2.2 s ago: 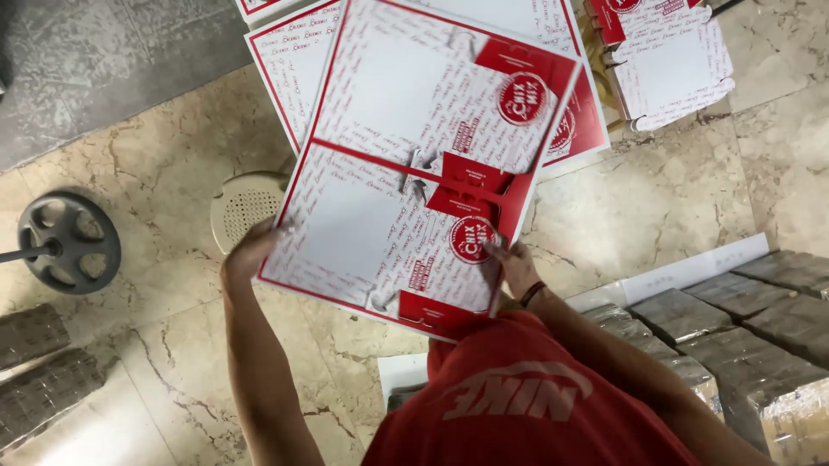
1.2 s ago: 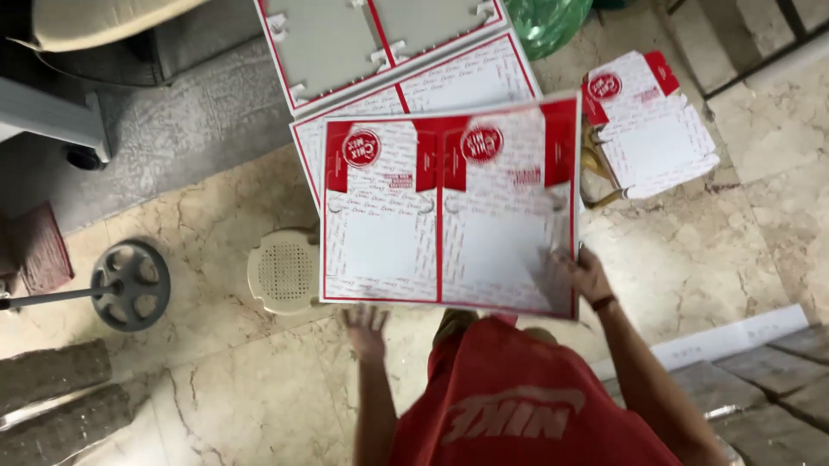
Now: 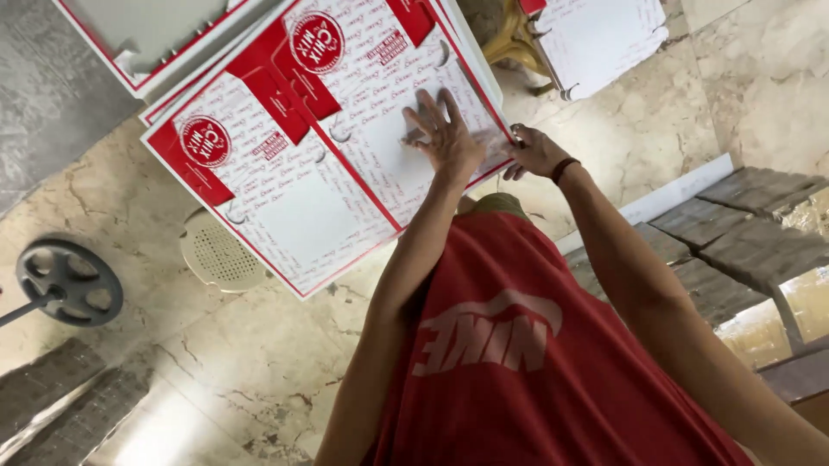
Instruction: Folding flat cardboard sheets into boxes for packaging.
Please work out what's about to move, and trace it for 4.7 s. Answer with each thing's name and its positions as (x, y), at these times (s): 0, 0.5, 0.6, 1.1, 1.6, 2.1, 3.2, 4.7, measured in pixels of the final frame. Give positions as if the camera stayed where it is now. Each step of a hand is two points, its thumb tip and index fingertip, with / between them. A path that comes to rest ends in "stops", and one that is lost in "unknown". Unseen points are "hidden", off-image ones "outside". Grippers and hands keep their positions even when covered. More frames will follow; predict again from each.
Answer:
large red and white die-cut cardboard sheet: (324, 140) (341, 144) (339, 142) (332, 153) (330, 149) (329, 146) (331, 157) (335, 167)
red and white Chix Mix box blank: (266, 181) (284, 186) (283, 184) (270, 185) (268, 186) (271, 184) (263, 182) (273, 198)
red and white Chix Mix box blank: (382, 104) (401, 110) (402, 108) (392, 117) (388, 115) (388, 104) (396, 146) (406, 176)
left hand: (486, 142)/(442, 94) (483, 137)/(446, 88) (471, 147)/(451, 96) (469, 176)/(456, 113) (478, 176)/(460, 112) (463, 169)/(459, 106) (390, 204)/(440, 196) (378, 181)/(431, 174)
right hand: (505, 151)/(504, 140) (507, 144)/(506, 149) (507, 150)/(503, 149) (504, 171)/(502, 168) (496, 169)/(512, 169) (495, 169)/(515, 183) (414, 222)/(431, 245) (393, 228)/(392, 247)

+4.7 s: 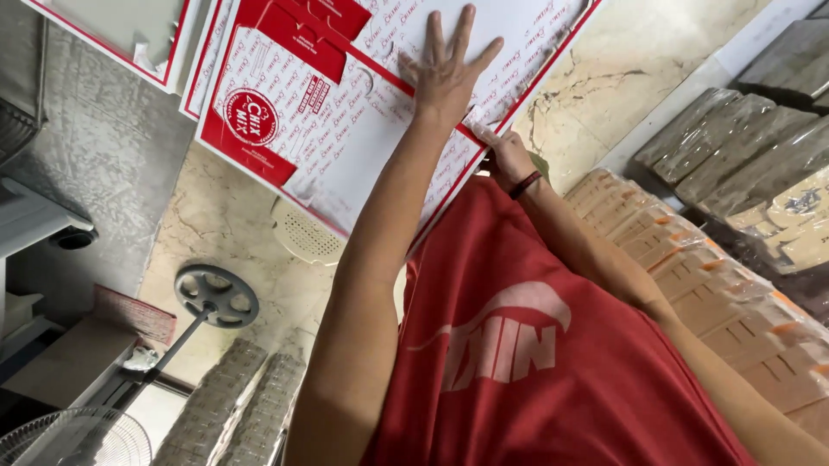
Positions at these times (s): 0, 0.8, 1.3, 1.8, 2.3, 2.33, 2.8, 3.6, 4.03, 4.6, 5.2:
large red and white die-cut cardboard sheet: (382, 71) (373, 74) (379, 53) (390, 42) (402, 8) (405, 11) (337, 43) (340, 45) (315, 33) (342, 19) outside
red and white Chix Mix box blank: (330, 136) (318, 139) (331, 122) (351, 128) (368, 117) (366, 119) (303, 141) (299, 142) (282, 140) (308, 113) (318, 27)
red and white Chix Mix box blank: (473, 32) outside outside outside outside outside outside outside outside outside outside
left hand: (437, 70)/(500, 32) (459, 77)/(501, 2) (507, 64)/(491, 26) (581, 35)/(575, 22) (545, 65)/(542, 52) (547, 65)/(544, 51) (534, 59)/(520, 48) (535, 42)/(546, 9) (527, 38)/(522, 9) outside outside
right hand: (473, 120)/(480, 143) (464, 131)/(459, 140) (544, 66)/(548, 61) outside (569, 4)/(555, 35) (564, 0)/(552, 32) outside outside outside outside outside

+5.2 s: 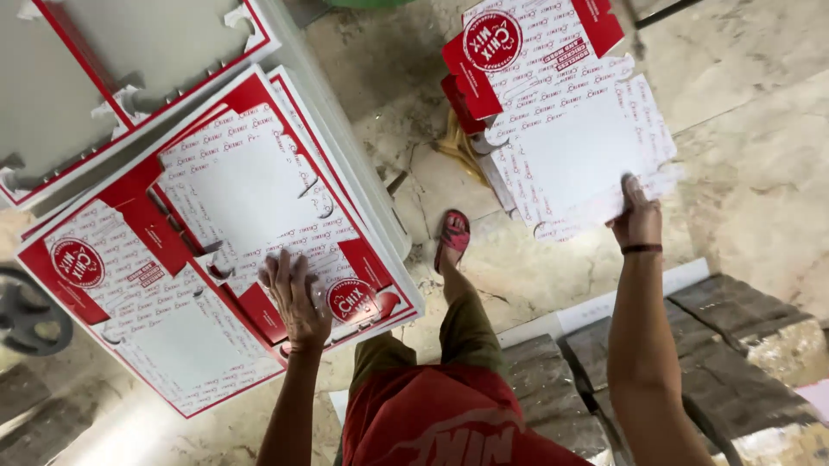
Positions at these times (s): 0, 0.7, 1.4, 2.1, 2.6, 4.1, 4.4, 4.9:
large red and white die-cut cardboard sheet: (207, 259) (215, 248) (168, 285) (211, 262) (192, 290) (219, 302) (215, 293) (211, 317)
red and white Chix Mix box blank: (143, 311) (152, 290) (115, 327) (149, 311) (128, 341) (140, 323) (133, 321) (129, 337)
red and white Chix Mix box blank: (563, 116) (531, 116) (497, 215) stops
left hand: (321, 286)/(307, 258) (331, 283)/(307, 251) (202, 356)/(184, 343) (198, 397)/(209, 381) (163, 433)/(145, 405) (285, 358)/(279, 351) (280, 352)/(277, 348) (270, 368)/(220, 318)
right hand: (632, 181)/(625, 188) (581, 174)/(583, 203) (361, 345)/(340, 351) (300, 369)/(306, 347) (283, 395)/(286, 389) (286, 365)/(302, 365) (290, 357)/(300, 368) (272, 377)/(272, 387)

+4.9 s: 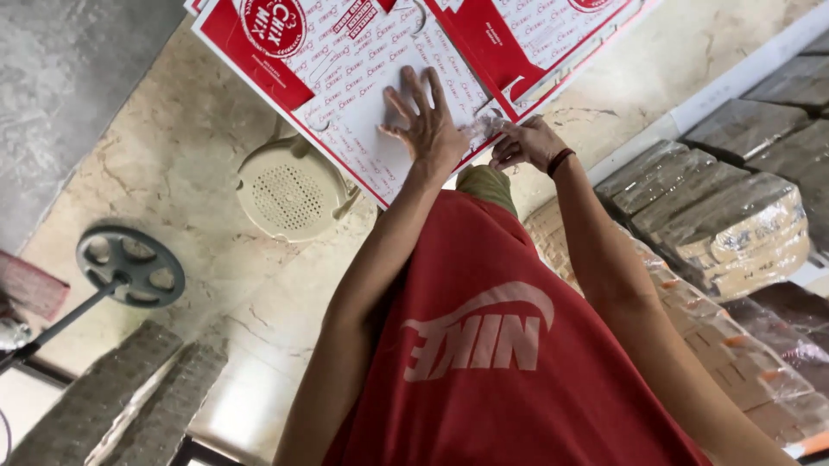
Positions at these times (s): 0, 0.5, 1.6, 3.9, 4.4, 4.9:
large red and white die-cut cardboard sheet: (434, 39) (433, 49) (363, 112) outside outside outside
red and white Chix Mix box blank: (356, 78) (358, 85) (356, 102) (345, 72) (351, 83) (351, 83)
left hand: (481, 128)/(426, 65) (437, 133)/(430, 63) (374, 177)/(412, 140) (525, 105)/(545, 63) (531, 40)/outside (332, 18)/(274, 8)
right hand: (500, 119)/(494, 141) (492, 125)/(492, 147) (380, 213)/(381, 221) unknown

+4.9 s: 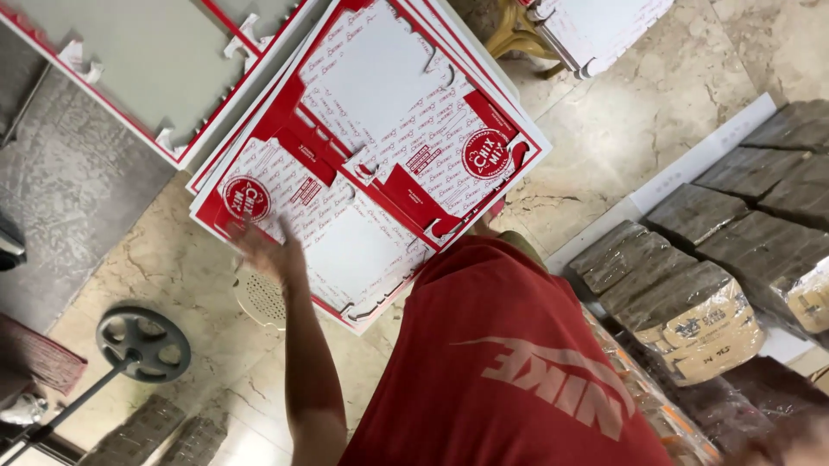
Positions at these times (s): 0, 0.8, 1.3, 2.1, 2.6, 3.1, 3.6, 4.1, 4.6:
large red and white die-cut cardboard sheet: (356, 175) (382, 117) (391, 123) (357, 178) (367, 158) (369, 134) (405, 164) (390, 144) (392, 160)
red and white Chix Mix box blank: (311, 227) (311, 227) (311, 227) (311, 241) (325, 217) (321, 195) (339, 209) stops
left hand: (283, 215)/(241, 213) (430, 100)/(429, 74) unknown
right hand: (808, 390)/(804, 396) (423, 81)/(428, 69) (425, 102)/(432, 68) (440, 94)/(435, 84) (496, 83)/(489, 58) (463, 67)/(446, 54) (382, 91)/(381, 93) unknown

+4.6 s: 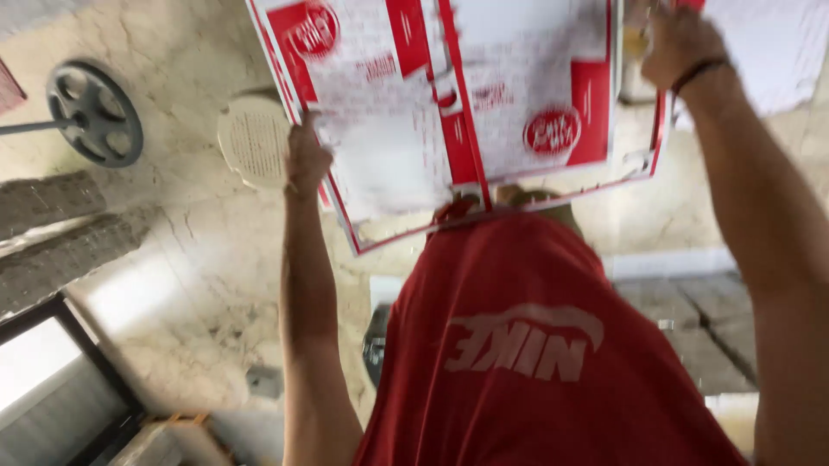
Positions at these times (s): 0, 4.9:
large red and white die-cut cardboard sheet: (460, 91) outside
red and white Chix Mix box blank: (369, 104) (396, 174)
left hand: (313, 153)/(321, 116) (425, 236)/(418, 224)
right hand: (655, 55)/(651, 29) (388, 269)/(376, 234)

